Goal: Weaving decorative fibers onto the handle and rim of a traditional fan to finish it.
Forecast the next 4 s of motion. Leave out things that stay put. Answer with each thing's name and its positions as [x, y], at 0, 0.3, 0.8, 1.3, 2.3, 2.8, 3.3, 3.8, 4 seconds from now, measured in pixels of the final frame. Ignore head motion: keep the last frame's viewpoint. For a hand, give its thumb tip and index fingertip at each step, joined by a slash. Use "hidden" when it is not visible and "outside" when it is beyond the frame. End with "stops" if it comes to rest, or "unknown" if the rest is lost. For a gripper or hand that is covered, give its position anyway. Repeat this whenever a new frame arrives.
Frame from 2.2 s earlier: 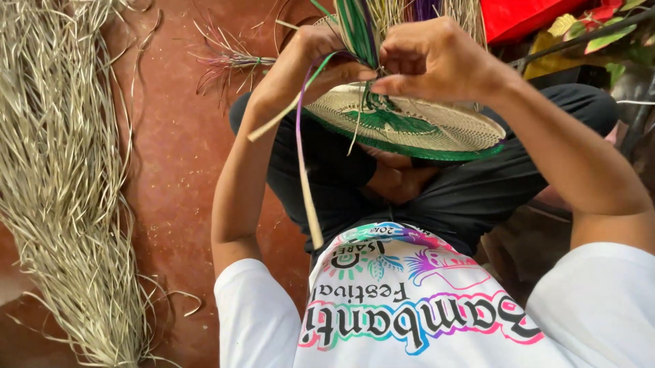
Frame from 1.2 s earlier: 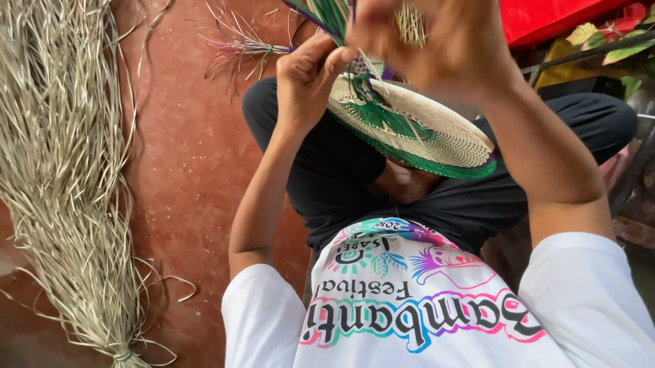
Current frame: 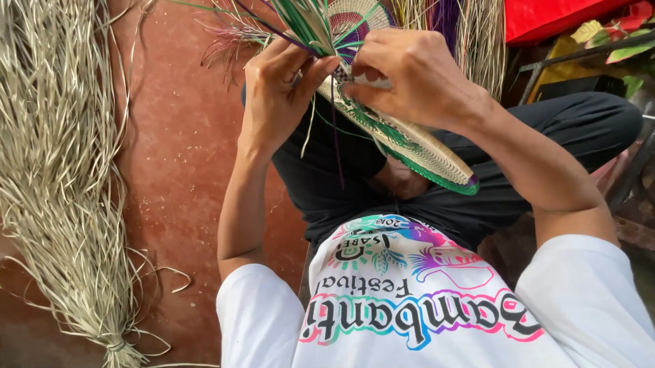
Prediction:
green and cream woven fan: [375, 123] [378, 127] [365, 126] [370, 135] [373, 134] [397, 125] stops
left hand: [337, 61]/[325, 54] [331, 78]/[327, 72] [311, 62]/[312, 70] [310, 62]/[293, 75] [329, 89]/[328, 64] [367, 56]/[362, 66] [370, 51]/[352, 66] [378, 63]/[365, 61] [386, 68]/[369, 67]
right hand: [351, 88]/[365, 76] [343, 72]/[327, 70] [310, 41]/[312, 36] [342, 130]/[321, 120] [336, 103]/[355, 88] [369, 71]/[383, 73] [369, 89]/[367, 96] [391, 72]/[390, 74] [392, 41]/[380, 42]

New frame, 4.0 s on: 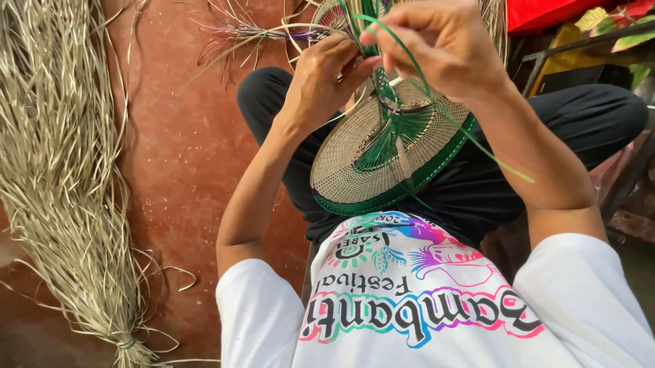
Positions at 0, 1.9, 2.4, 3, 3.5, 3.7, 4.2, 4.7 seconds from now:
green and cream woven fan: [394, 126] [399, 121] [411, 114] [406, 111] [401, 108] [400, 110] [386, 118] [383, 128]
left hand: [378, 65]/[361, 64] [398, 58]/[382, 60] [420, 46]/[408, 50] [377, 40]/[389, 26] [362, 52]/[369, 34] [360, 45]/[366, 36] [351, 70]/[334, 61] [342, 80]/[337, 81]
right hand: [383, 38]/[371, 39] [443, 11]/outside [479, 8]/[481, 34] [394, 85]/[413, 69] [399, 3]/outside [387, 77]/[384, 81] [377, 60]/[379, 65] [317, 46]/[316, 27]

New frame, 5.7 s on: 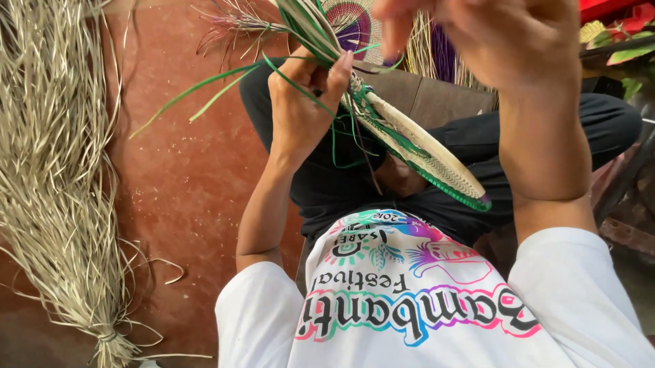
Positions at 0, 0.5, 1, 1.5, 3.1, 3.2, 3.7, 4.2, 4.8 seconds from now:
green and cream woven fan: [389, 129] [401, 137] [389, 139] [366, 126] [414, 122] [413, 121] [413, 119] [415, 118] [422, 118]
left hand: [348, 60]/[343, 69] [374, 75]/[367, 79] [346, 85]/[347, 82] [328, 82]/[321, 65] [415, 48]/[415, 18] [413, 47]/[415, 19] [421, 44]/[424, 15] [426, 36]/[414, 50] [437, 31]/[417, 53]

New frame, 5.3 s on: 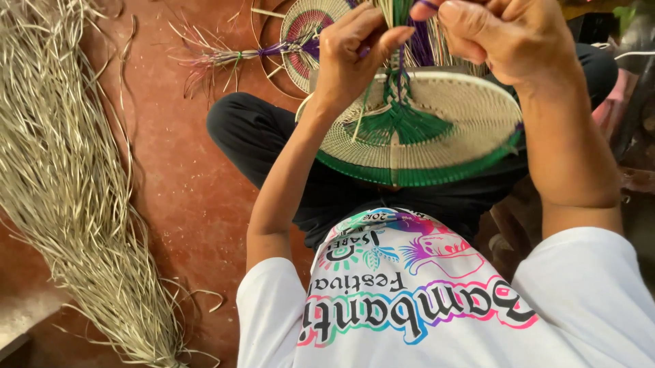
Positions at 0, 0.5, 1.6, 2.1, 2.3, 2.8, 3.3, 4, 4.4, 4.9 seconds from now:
green and cream woven fan: [397, 117] [397, 110] [368, 135] [357, 143] [363, 138] [355, 138] [351, 137] [366, 124] stops
left hand: [410, 32]/[396, 35] [355, 13]/[372, 6] [324, 87]/[318, 94] [321, 75]/[318, 67] [321, 75]/[317, 70] [311, 82]/[293, 98] [323, 102]/[310, 87] [361, 46]/[355, 28] [361, 63]/[355, 29] [362, 61]/[357, 31]
right hand: [451, 11]/[430, 14] [387, 45]/[393, 39] [322, 52]/[319, 53] [341, 122]/[337, 110] [346, 90]/[352, 91] outside/[339, 19] [312, 101]/[313, 89] [369, 48]/[373, 29] [362, 10]/[367, 24] [360, 16]/[362, 29]

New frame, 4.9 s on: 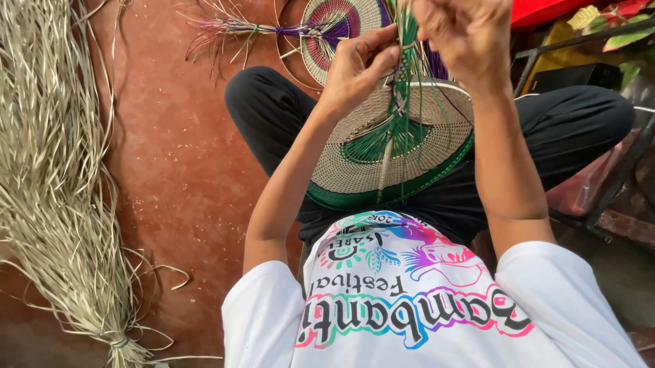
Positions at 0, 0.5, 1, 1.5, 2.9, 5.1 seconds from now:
green and cream woven fan: [392, 127] [388, 126] [391, 127] [391, 127] [387, 127] [416, 126]
left hand: [398, 57]/[397, 24] [389, 53]/[392, 28] [399, 66]/[401, 34] [401, 49]/[403, 41] [395, 48]/[386, 62] [392, 45]/[373, 63]
right hand: [418, 8]/[416, 23] [393, 66]/[402, 72] [418, 58]/[406, 41] outside outside/[560, 3] [409, 47]/[414, 58]

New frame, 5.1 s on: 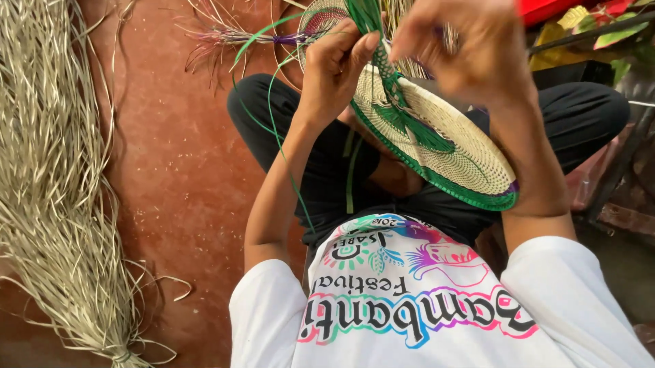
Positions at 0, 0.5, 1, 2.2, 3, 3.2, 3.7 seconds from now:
green and cream woven fan: [405, 119] [389, 125] [366, 127] [355, 109] [399, 127] [402, 127] [395, 126]
left hand: [377, 40]/[361, 59] [358, 65]/[345, 53] [329, 60]/[327, 65] [324, 47]/[321, 45] [387, 53]/[390, 46] [388, 53]/[392, 50] [387, 52]/[379, 56]
right hand: [393, 40]/[398, 50] [372, 50]/[366, 61] [331, 18]/[341, 29] [405, 14]/outside [423, 31]/[431, 36] [419, 22]/[405, 34] [391, 78]/[403, 61]

